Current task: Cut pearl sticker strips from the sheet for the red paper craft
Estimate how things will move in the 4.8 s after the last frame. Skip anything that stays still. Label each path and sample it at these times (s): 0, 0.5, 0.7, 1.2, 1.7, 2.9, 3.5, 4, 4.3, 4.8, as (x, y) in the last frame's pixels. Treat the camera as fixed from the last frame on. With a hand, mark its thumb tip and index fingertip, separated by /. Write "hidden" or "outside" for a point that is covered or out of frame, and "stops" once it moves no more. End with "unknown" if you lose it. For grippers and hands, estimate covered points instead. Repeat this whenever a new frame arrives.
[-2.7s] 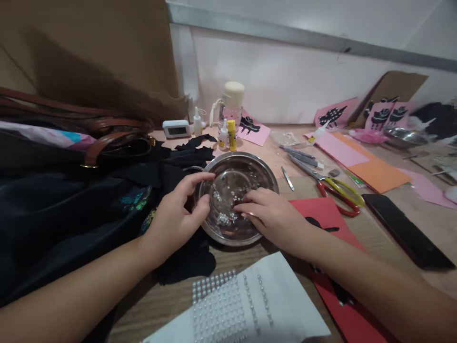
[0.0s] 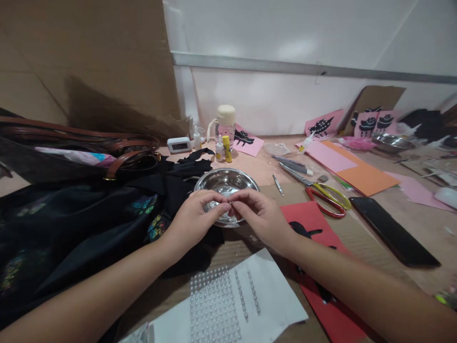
round stainless steel bowl: (227, 197) (227, 197) (227, 197) (227, 197) (236, 210) (236, 208) stops
left hand: (229, 204)/(230, 207) (231, 206)/(233, 205) (230, 204)/(233, 208) (226, 198)/(226, 196) (207, 201)/(221, 184) (208, 202)/(221, 186) stops
right hand: (233, 203)/(229, 201) (233, 203)/(235, 200) (233, 203)/(235, 202) (235, 199)/(236, 199) (251, 203)/(238, 209) (245, 222)/(247, 228) (237, 221)/(232, 223) (237, 220)/(222, 217) (239, 220)/(230, 223) (231, 223)/(225, 225)

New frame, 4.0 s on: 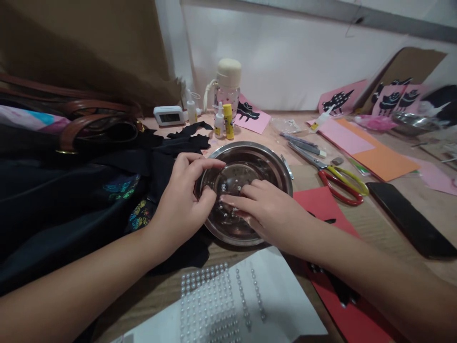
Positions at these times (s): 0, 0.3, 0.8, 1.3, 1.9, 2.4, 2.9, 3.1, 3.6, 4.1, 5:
small pearl sticker piece: hidden hidden hidden hidden hidden hidden hidden (246, 198) (242, 199) (239, 189) (245, 188)
left hand: (206, 185)/(222, 168) (205, 184)/(222, 167) (206, 185)/(223, 168) (204, 185)/(223, 168) (211, 190)/(228, 171) (209, 189)/(226, 172) (209, 192)/(225, 171) (206, 193)/(224, 173) (237, 198)/(239, 198) (230, 190)/(239, 188) (229, 185)/(233, 199)
right hand: (241, 207)/(223, 203) (243, 207)/(231, 210) (233, 210)/(226, 212) (240, 204)/(236, 208) (238, 196)/(232, 198) (245, 201)/(234, 204) (243, 209)/(238, 211) (245, 195)/(240, 200) (243, 201)/(242, 196) (251, 188)/(243, 184) (247, 187)/(246, 185)

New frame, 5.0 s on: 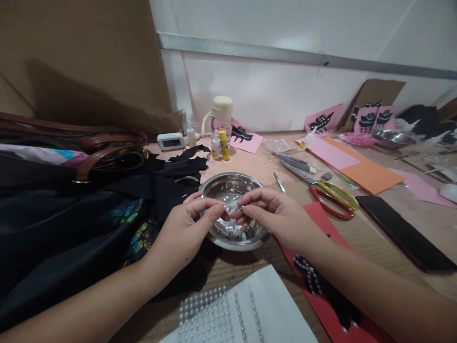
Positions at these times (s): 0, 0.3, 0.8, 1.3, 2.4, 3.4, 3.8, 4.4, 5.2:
round stainless steel bowl: (234, 211) (234, 211) (232, 210) (241, 222) (238, 220) (239, 221) stops
left hand: (224, 206)/(228, 219) (225, 209)/(222, 214) (218, 202)/(214, 182) (213, 212)/(214, 184) (212, 212)/(216, 187) (209, 209)/(213, 187) (208, 210)/(216, 187) (210, 211)/(217, 189) (212, 212)/(221, 191)
right hand: (240, 208)/(240, 206) (238, 211)/(240, 207) (242, 206)/(242, 204) (253, 203)/(242, 203) (247, 215)/(247, 220) (246, 206)/(247, 208) (252, 209)/(249, 210) (253, 236)/(254, 246) (248, 241)/(251, 249)

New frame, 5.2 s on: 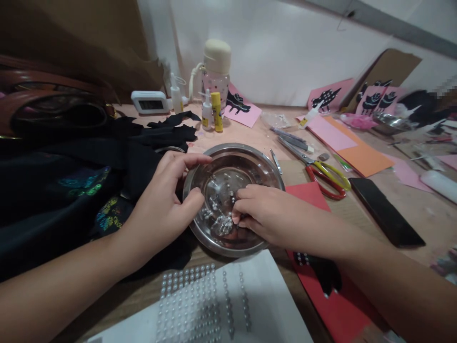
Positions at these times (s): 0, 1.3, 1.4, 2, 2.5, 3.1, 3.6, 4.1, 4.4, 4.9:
left hand: (198, 186)/(211, 163) (196, 186)/(209, 164) (197, 186)/(210, 164) (199, 186)/(212, 165) (198, 187)/(212, 167) (208, 193)/(226, 173) (221, 204)/(232, 201) (222, 198)/(223, 202) (221, 197)/(229, 198) (226, 201)/(229, 201)
right hand: (238, 219)/(242, 227) (244, 208)/(235, 218) (242, 209)/(236, 220) (236, 219)/(236, 223) (236, 220)/(237, 226) (234, 207)/(240, 200) (232, 202)/(233, 204) (227, 205)/(231, 202) (225, 208)/(231, 198) (229, 204)/(231, 200)

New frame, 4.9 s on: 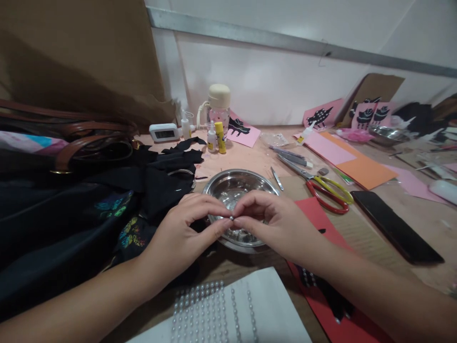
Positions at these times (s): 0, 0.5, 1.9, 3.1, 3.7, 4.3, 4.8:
round stainless steel bowl: (241, 210) (241, 210) (241, 210) (250, 236) (245, 234) stops
left hand: (230, 219)/(233, 219) (226, 215)/(230, 224) (219, 228)/(229, 207) (216, 220)/(227, 201) (209, 216)/(224, 198) stops
right hand: (233, 221)/(234, 218) (236, 215)/(234, 215) (259, 229)/(258, 238) (249, 258)/(249, 262) (257, 234)/(249, 242) (238, 228)/(239, 225) (243, 219)/(240, 225)

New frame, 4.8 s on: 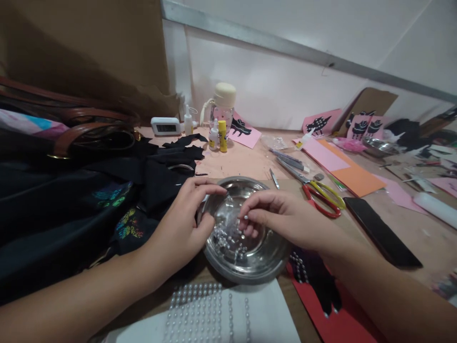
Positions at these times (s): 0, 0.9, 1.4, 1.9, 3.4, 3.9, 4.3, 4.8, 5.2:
round stainless steel bowl: (246, 230) (239, 217) (239, 218) (239, 218) (241, 219) stops
right hand: (244, 216)/(240, 221) (256, 233)/(251, 249) (242, 239)/(243, 242) (244, 232)/(245, 239) (250, 206)/(247, 212) (246, 217)/(250, 224) (234, 231)/(228, 234) (230, 235)/(227, 239) (235, 212)/(237, 214)

